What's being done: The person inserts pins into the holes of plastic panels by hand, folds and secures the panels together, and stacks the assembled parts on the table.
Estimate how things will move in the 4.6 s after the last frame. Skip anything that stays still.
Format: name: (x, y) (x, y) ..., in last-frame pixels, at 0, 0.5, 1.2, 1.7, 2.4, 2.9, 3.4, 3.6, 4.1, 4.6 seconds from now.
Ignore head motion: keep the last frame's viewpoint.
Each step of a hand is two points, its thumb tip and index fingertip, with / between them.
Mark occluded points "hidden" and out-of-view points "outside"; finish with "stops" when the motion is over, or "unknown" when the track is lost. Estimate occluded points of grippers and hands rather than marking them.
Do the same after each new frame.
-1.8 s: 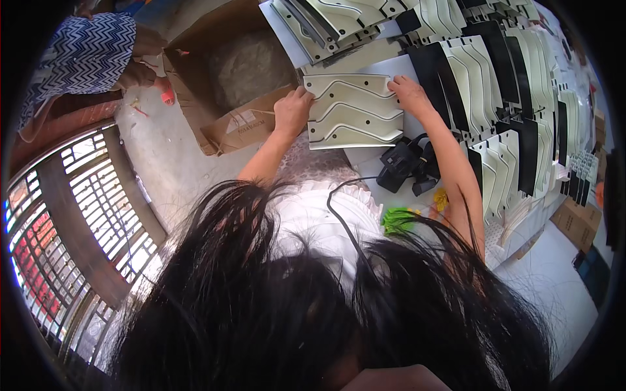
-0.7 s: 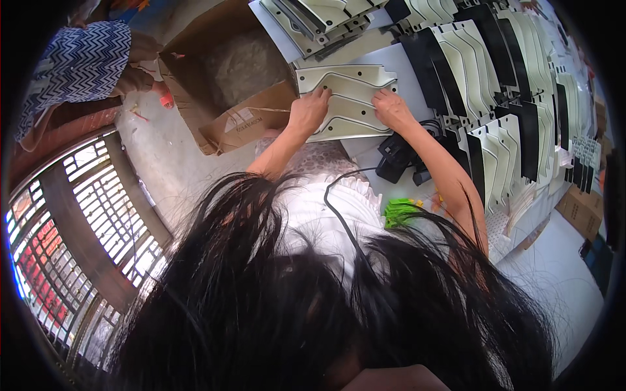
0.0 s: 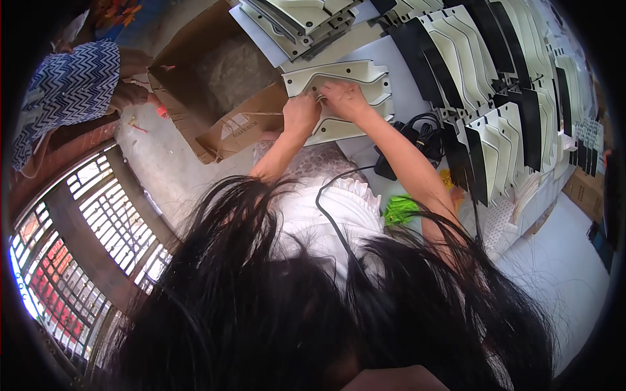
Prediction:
left hand: (317, 101)/(313, 96) (319, 96)/(316, 93) (307, 118)/(301, 116) (303, 110)/(297, 109) (319, 120)/(323, 108) (323, 115)/(323, 115) (307, 123)/(305, 121) (311, 120)/(311, 118) (309, 127)/(304, 126) (306, 138)/(306, 130)
right hand: (326, 99)/(328, 94) (329, 99)/(328, 90) (397, 94)/(399, 94) (390, 91)/(391, 89) (391, 111)/(390, 105) (374, 126)/(373, 120) (387, 119)/(379, 115) (383, 117)/(379, 114) (377, 115)/(377, 116) (386, 112)/(388, 113)

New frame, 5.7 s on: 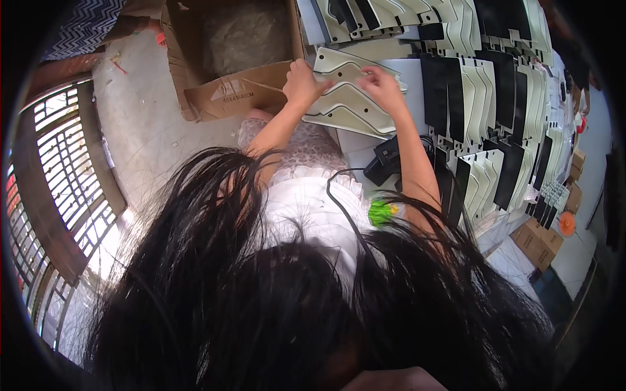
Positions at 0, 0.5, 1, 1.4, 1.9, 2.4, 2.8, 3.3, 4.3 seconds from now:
cream and black plastic divider rack: (354, 93) (355, 96) (357, 98) (357, 91) (373, 103) (378, 112) (376, 112) (376, 100) (388, 85)
left hand: (332, 84)/(307, 69) (341, 84)/(311, 71) (343, 86)/(315, 75) (310, 88)/(298, 81) (325, 37)/(331, 27) (350, 37)/(344, 29) (359, 95)/(360, 72) (358, 99)/(359, 82) (360, 171)/(351, 131)
right hand: (361, 80)/(362, 73) (379, 75)/(385, 85) (382, 76)/(389, 86) (363, 100)/(368, 89) (388, 107)/(387, 96) (389, 105)/(383, 95) (390, 99)/(386, 89) (388, 93)/(387, 84) (411, 89)/(417, 82)

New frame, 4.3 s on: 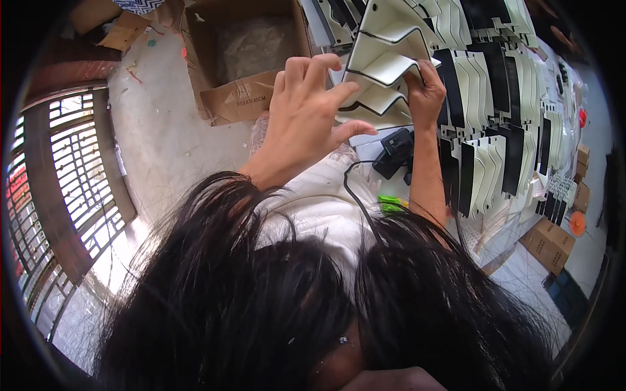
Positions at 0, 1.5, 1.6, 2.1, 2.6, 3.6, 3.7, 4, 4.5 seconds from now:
cream and black plastic divider rack: (384, 66) (383, 77) (386, 80) (347, 91) (362, 95) (353, 79) stops
left hand: (364, 130)/(352, 91) (341, 63)/(353, 45) (336, 68)/(346, 54) (317, 67)/(329, 61) (324, 64)/(338, 58) (316, 54)/(321, 47) (316, 54)/(320, 47) (317, 51)/(323, 44) (314, 57)/(320, 48)
right hand: (404, 68)/(408, 61) (345, 81)/(345, 76) (341, 94)/(341, 86) (402, 92)/(403, 80) (404, 80)/(400, 62) (410, 107)/(401, 88) (408, 109)/(399, 93) (408, 112)/(398, 97) (387, 146)/(385, 124)

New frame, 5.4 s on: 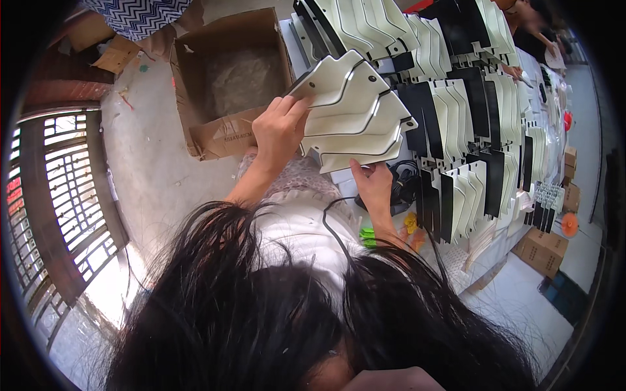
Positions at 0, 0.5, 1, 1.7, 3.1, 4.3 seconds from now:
cream and black plastic divider rack: (352, 110) (347, 117) (342, 127) (337, 122) (398, 87) (367, 6)
left hand: (306, 111)/(311, 99) (300, 114)/(303, 102) (298, 120)/(303, 108) (302, 108)/(306, 102) (271, 127)/(276, 122) (283, 160)/(282, 149)
right hand: (352, 162)/(362, 156) (360, 160)/(375, 150) (388, 122)/(401, 96) (377, 126)/(380, 98) (419, 98)/(420, 93) (372, 2)/(384, 5)

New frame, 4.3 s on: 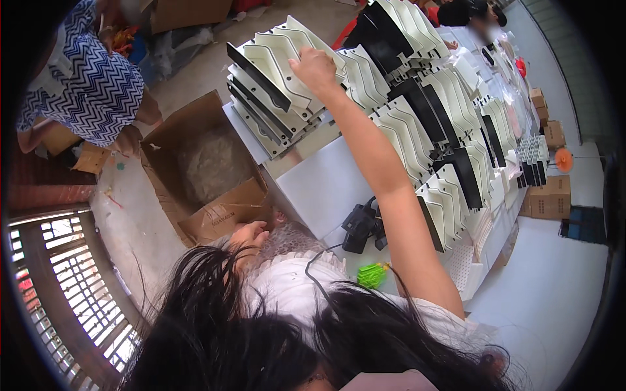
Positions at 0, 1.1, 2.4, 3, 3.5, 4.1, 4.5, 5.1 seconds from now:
cream and black plastic divider rack: (289, 66) (266, 67) (283, 90) stops
cream and black plastic divider rack: (394, 31) (394, 31) (411, 28) (382, 113) (295, 226) (298, 194) (311, 185) (305, 195)
left hand: (265, 234)/(262, 224) (249, 234)/(245, 226) (259, 224)/(259, 218) (264, 200)/(267, 197) (253, 212)/(258, 207) (258, 199)/(258, 187) (272, 185)/(271, 174) (274, 190)/(272, 178)
right hand: (292, 61)/(303, 58) (299, 60)/(312, 55) (410, 30)/(416, 32) (390, 163)/(403, 156) (316, 243)/(322, 235) (321, 202)/(317, 199) (327, 194)/(323, 189) (309, 170)/(315, 165)

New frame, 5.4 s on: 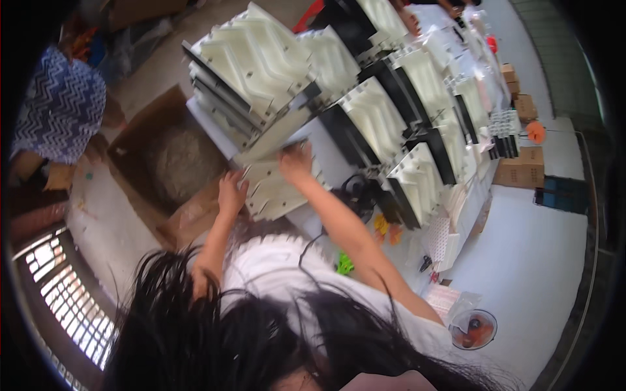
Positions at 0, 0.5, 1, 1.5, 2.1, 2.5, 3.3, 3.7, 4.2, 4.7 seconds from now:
left hand: (245, 183)/(242, 171) (248, 184)/(245, 172) (249, 186)/(246, 170) (244, 191)/(240, 176) (243, 184)/(239, 181) (246, 183)/(240, 180) (250, 177)/(247, 169) (249, 178)/(249, 170) (249, 179)/(247, 170) (258, 190)/(258, 188)
right hand: (278, 156)/(286, 149) (280, 160)/(287, 157) (311, 144)/(309, 138) (311, 141)/(309, 138) (302, 152)/(300, 151) (312, 148)/(305, 144) (258, 166)/(259, 167) (263, 172)/(261, 166) (295, 165)/(293, 164) (304, 184)/(303, 180)

